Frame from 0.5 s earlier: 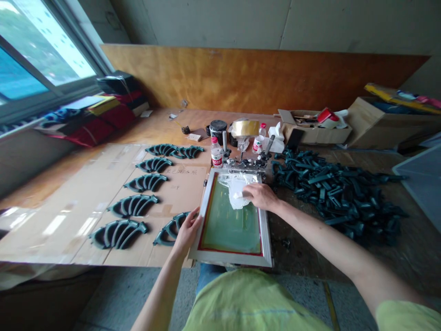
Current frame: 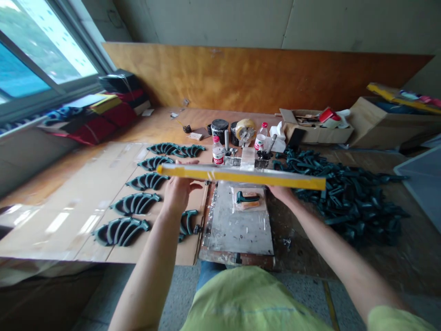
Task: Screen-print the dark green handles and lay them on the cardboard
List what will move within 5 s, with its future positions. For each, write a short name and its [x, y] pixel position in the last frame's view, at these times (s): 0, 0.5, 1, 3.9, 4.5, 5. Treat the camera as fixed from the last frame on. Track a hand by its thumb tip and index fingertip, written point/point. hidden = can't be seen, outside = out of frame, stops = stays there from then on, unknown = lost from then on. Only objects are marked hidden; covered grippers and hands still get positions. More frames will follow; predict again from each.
screen-printing frame with yellow tape: [241, 176] [250, 152] stops
dark green handle: [247, 198] [220, 221] [157, 258] [204, 229] [216, 222] [218, 223]
white tissue: hidden hidden hidden [290, 186] [257, 213] [248, 224]
left hand: [182, 163]/[197, 167] [226, 221]/[232, 224] [161, 252]/[171, 254] [216, 216]/[214, 217] [232, 215]/[225, 221] [238, 223]/[229, 230]
right hand: [264, 182]/[264, 178] [230, 229]/[229, 226] [310, 196]/[304, 196] [293, 185]/[289, 181] [265, 210]/[261, 207] [256, 209]/[249, 204]

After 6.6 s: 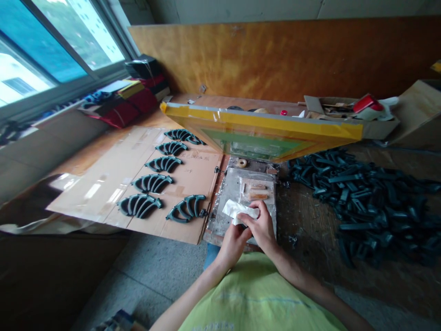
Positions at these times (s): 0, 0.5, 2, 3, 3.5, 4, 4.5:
dark green handle: [242, 227] [246, 222] [247, 220] [242, 219] [240, 218] stops
white tissue: [238, 211] [252, 198] [265, 190] [252, 212] [247, 216] [244, 220] [248, 215]
right hand: [240, 214]/[249, 209] [253, 200]/[259, 201] [264, 195]/[265, 196] [249, 205]/[252, 208] [247, 206]/[248, 210] [243, 211]/[244, 215] [249, 208]/[250, 212]

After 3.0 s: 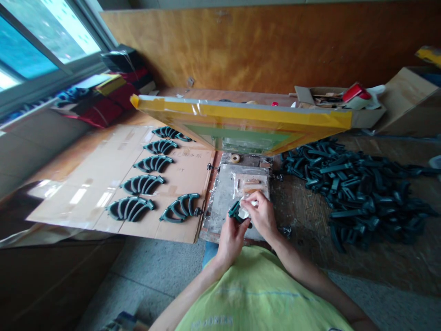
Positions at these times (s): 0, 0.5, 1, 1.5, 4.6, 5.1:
white tissue: [246, 208] [241, 212] [238, 216] [242, 211] hidden hidden
right hand: [243, 200]/[247, 203] [240, 202]/[242, 206] [236, 207]/[239, 211] [242, 204]/[244, 208] unknown

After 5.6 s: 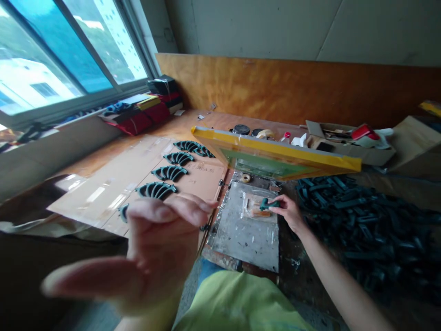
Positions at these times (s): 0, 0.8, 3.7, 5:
screen-printing frame with yellow tape: [269, 156] [269, 156] [251, 165] [258, 158]
white tissue: hidden hidden [316, 194] [276, 235]
dark green handle: [269, 204] [254, 205] hidden [258, 207]
left hand: [55, 282]/[156, 226] [203, 146]/[218, 152] [260, 199]/[258, 201] unknown
right hand: [276, 207]/[279, 199] [250, 212]/[250, 198] [326, 186]/[318, 185] [276, 229]/[275, 230]

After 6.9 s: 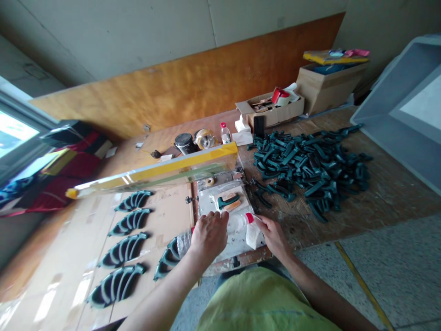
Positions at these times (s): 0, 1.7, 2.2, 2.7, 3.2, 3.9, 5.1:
white tissue: [254, 234] [253, 232] [257, 222] [252, 225] [246, 229] [233, 229] [241, 215]
dark green handle: [228, 201] [228, 201] [228, 201] [227, 201] [216, 217] [238, 249] [235, 228]
clear plastic bottle with red cap: [231, 226] hidden [179, 158] [179, 158] hidden hidden hidden
right hand: [255, 219]/[249, 216] [257, 222]/[256, 225] [251, 209]/[249, 206] [241, 197]/[238, 196] [240, 220]/[236, 217] [237, 238]/[224, 228] [246, 215]/[235, 207]

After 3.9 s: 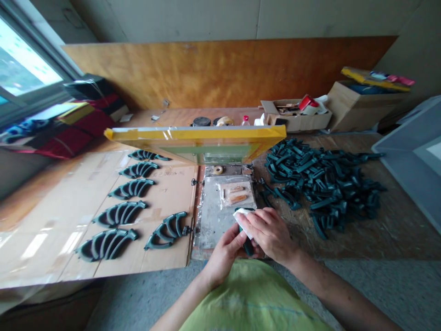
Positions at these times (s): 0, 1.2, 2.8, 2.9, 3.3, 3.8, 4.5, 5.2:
white tissue: [243, 219] [252, 207] [297, 178] [298, 183] [300, 191] [289, 197] [273, 201] [285, 176]
dark green handle: [246, 239] [245, 218] [277, 209] [278, 210] hidden hidden hidden hidden
dark green handle: hidden hidden hidden hidden [275, 202] [268, 206] [273, 219] [272, 194]
left hand: [248, 232]/[253, 229] [245, 218]/[250, 219] [274, 210]/[270, 207] [273, 207]/[269, 205] [275, 209]/[273, 209] [281, 211]/[276, 212] [286, 225]/[279, 222] [277, 206]/[268, 198]
right hand: [245, 228]/[235, 215] [257, 209]/[247, 199] [299, 174]/[297, 172] [300, 179]/[298, 176] [308, 188]/[300, 183] [297, 201]/[288, 187] [277, 209]/[264, 196] [286, 174]/[283, 172]

